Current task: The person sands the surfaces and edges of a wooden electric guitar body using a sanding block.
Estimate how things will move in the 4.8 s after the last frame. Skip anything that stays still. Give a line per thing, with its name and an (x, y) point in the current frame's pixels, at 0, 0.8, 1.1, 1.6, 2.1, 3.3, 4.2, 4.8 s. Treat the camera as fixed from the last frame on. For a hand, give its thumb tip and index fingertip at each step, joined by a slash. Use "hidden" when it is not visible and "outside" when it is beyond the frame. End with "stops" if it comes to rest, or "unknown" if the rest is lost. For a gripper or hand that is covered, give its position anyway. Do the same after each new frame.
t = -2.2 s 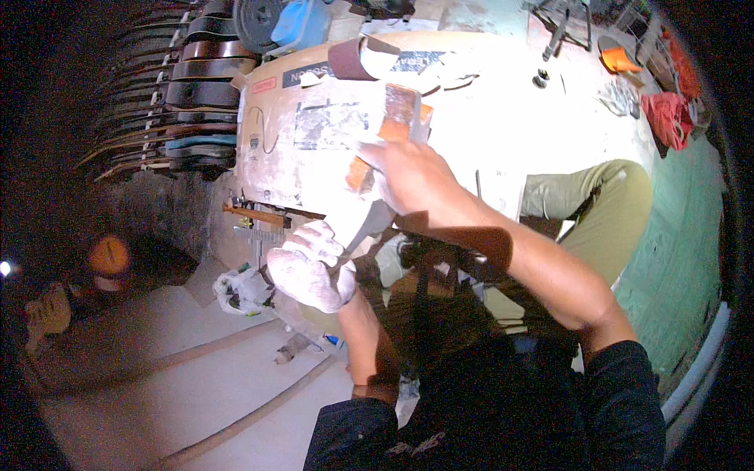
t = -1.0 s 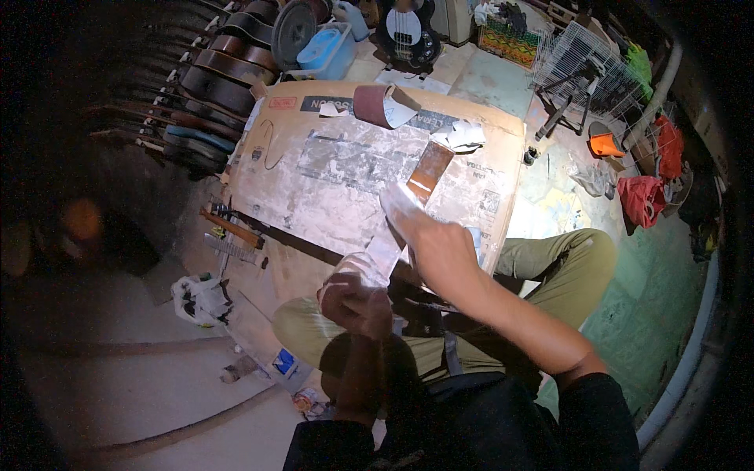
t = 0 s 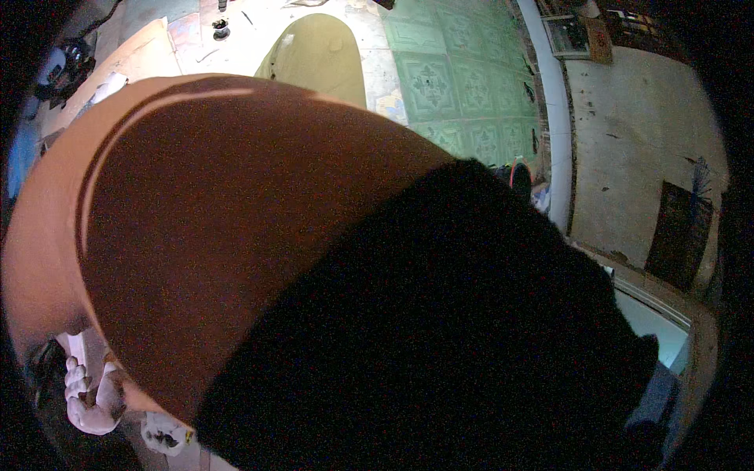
wooden electric guitar body: (82, 347) (86, 279) (86, 306) (78, 295) (100, 274) (107, 265) (108, 251) (105, 252)
folded grey sandpaper pad: (75, 268) (75, 282) (75, 297) (82, 286) (86, 248) (88, 239) (86, 219) (93, 234)
left hand: (78, 378)/(76, 369) (102, 376)/(93, 377) (105, 363)/(99, 367) (106, 363)/(106, 364) (134, 317)/(133, 323) (159, 301)/(160, 313) (166, 302)/(167, 312) (169, 297)/(171, 307)
right hand: (80, 309)/(79, 302) (105, 293)/(98, 289) (106, 314)/(85, 299) (121, 281)/(93, 286) (120, 239)/(89, 247) (114, 230)/(77, 237) (125, 225)/(85, 222) (124, 234)/(90, 235)

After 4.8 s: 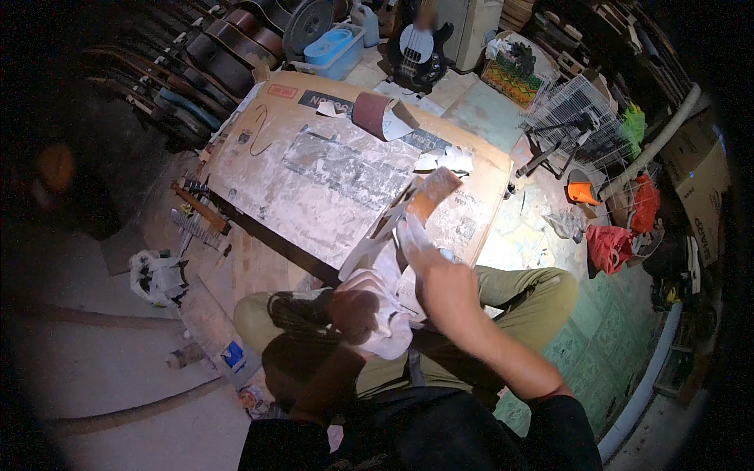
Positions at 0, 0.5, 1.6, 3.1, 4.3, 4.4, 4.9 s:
wooden electric guitar body: (389, 241) (397, 240) (375, 231) (370, 244) (378, 254) (379, 254) (387, 257)
folded grey sandpaper pad: (410, 233) (419, 218) (436, 237) (469, 277) (467, 262) (471, 285) (437, 249)
left hand: (386, 312)/(376, 315) (399, 304)/(393, 301) (321, 269)/(311, 269) (275, 254)/(276, 268) (377, 325)/(362, 329) (374, 334)/(358, 331) (393, 342)/(382, 334)
right hand: (424, 263)/(409, 231) (427, 254)/(416, 227) (437, 259)/(423, 226) (488, 251)/(450, 254) (478, 266)/(478, 259) (483, 261)/(482, 257) (428, 246)/(433, 251)

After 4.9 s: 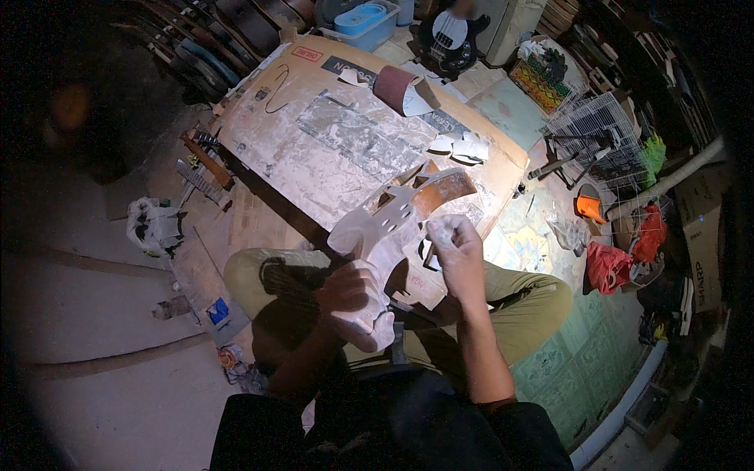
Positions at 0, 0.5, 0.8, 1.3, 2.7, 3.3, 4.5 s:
folded grey sandpaper pad: (438, 230) (439, 237) (437, 224) (426, 247) (426, 252) (433, 248) (441, 228)
left hand: (379, 318)/(369, 309) (393, 336)/(383, 327) (392, 342)/(384, 334) (401, 340)/(393, 332) (401, 327)/(388, 319) (402, 325)/(397, 311) (409, 320)/(402, 310)
right hand: (430, 225)/(434, 231) (426, 224)/(433, 240) (426, 214)/(431, 227) (413, 241)/(427, 251) (414, 244)/(430, 255) (416, 230)/(434, 248) (423, 226)/(439, 241)

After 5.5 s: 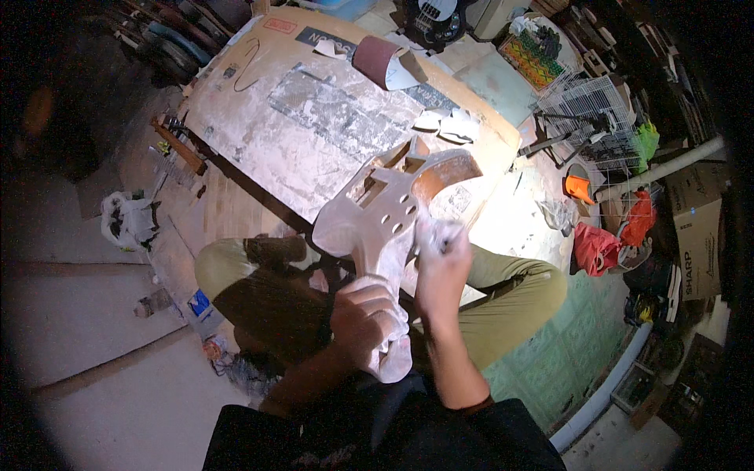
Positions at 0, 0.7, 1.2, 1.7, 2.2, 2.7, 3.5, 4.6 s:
wooden electric guitar body: (379, 221) (384, 223) (383, 224) (383, 220) (386, 218) (387, 218) (387, 217) (360, 211)
folded grey sandpaper pad: (436, 233) (440, 229) (434, 237) (436, 230) (438, 227) (440, 209) (408, 240) (409, 231)
left hand: (408, 339)/(394, 322) (405, 334)/(393, 323) (400, 327)/(389, 325) (404, 331)/(392, 326) (391, 328)/(397, 316) (394, 332)/(387, 328) (379, 318)/(376, 301) (389, 322)/(371, 314)
right hand: (422, 218)/(436, 237) (423, 212)/(433, 229) (420, 219)/(432, 240) (421, 217)/(434, 240) (418, 219)/(431, 238) (423, 210)/(435, 230) (390, 231)/(405, 228) (389, 233)/(405, 235)

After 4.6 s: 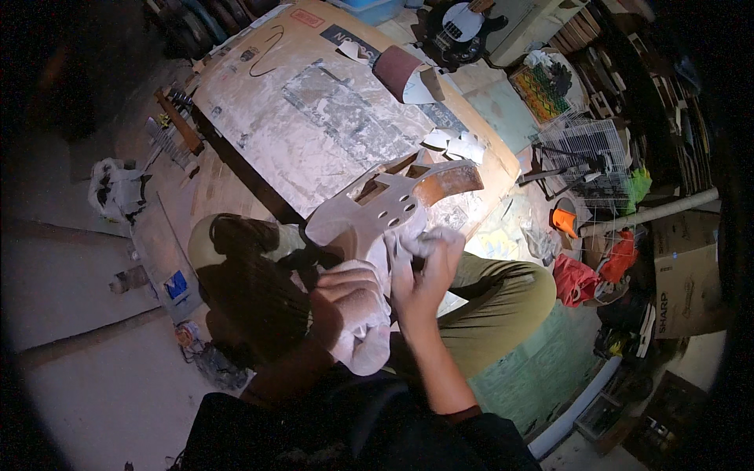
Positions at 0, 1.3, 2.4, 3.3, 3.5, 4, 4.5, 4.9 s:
wooden electric guitar body: (375, 218) (363, 221) (365, 223) (376, 225) (384, 222) (386, 228) (396, 219) (373, 194)
folded grey sandpaper pad: (412, 244) (419, 244) (464, 207) (411, 237) (409, 230) (419, 231) (401, 230) (410, 258)
left hand: (392, 329)/(373, 319) (387, 319)/(376, 318) (382, 318)/(368, 320) (375, 300)/(364, 306) (367, 299)/(364, 301) (377, 318)/(374, 320) (369, 313)/(361, 304) (278, 244)/(277, 226)
right hand: (393, 243)/(409, 247) (400, 246)/(415, 248) (445, 204)/(456, 218) (398, 226)/(418, 238) (395, 222)/(415, 233) (408, 213)/(425, 228) (383, 229)/(404, 230) (403, 247)/(418, 234)

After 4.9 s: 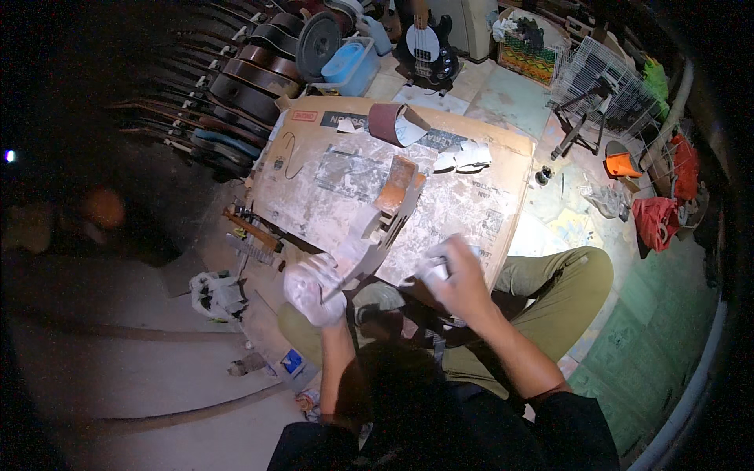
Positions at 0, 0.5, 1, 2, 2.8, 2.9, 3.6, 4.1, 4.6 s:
wooden electric guitar body: (371, 233) (357, 236) (352, 214) (367, 219) (365, 244) (360, 241) (339, 236) (338, 241) (347, 243)
folded grey sandpaper pad: (434, 270) (406, 214) (458, 275) (457, 269) (395, 245) (393, 236) (394, 233) (400, 243) (426, 251)
left hand: (314, 286)/(314, 276) (270, 268)/(284, 260) (313, 211)/(306, 216) (291, 244)/(294, 227) (371, 288)/(367, 300) (380, 298)/(371, 309) (360, 287)/(355, 302) (364, 286)/(355, 298) (357, 280)/(348, 294)
right hand: (425, 263)/(431, 248) (403, 228)/(401, 186) (450, 282)/(453, 269) (449, 273)/(456, 268) (393, 252)/(398, 245) (391, 249)/(396, 242) (388, 245)/(395, 238) (390, 247)/(398, 240) (415, 253)/(420, 243)

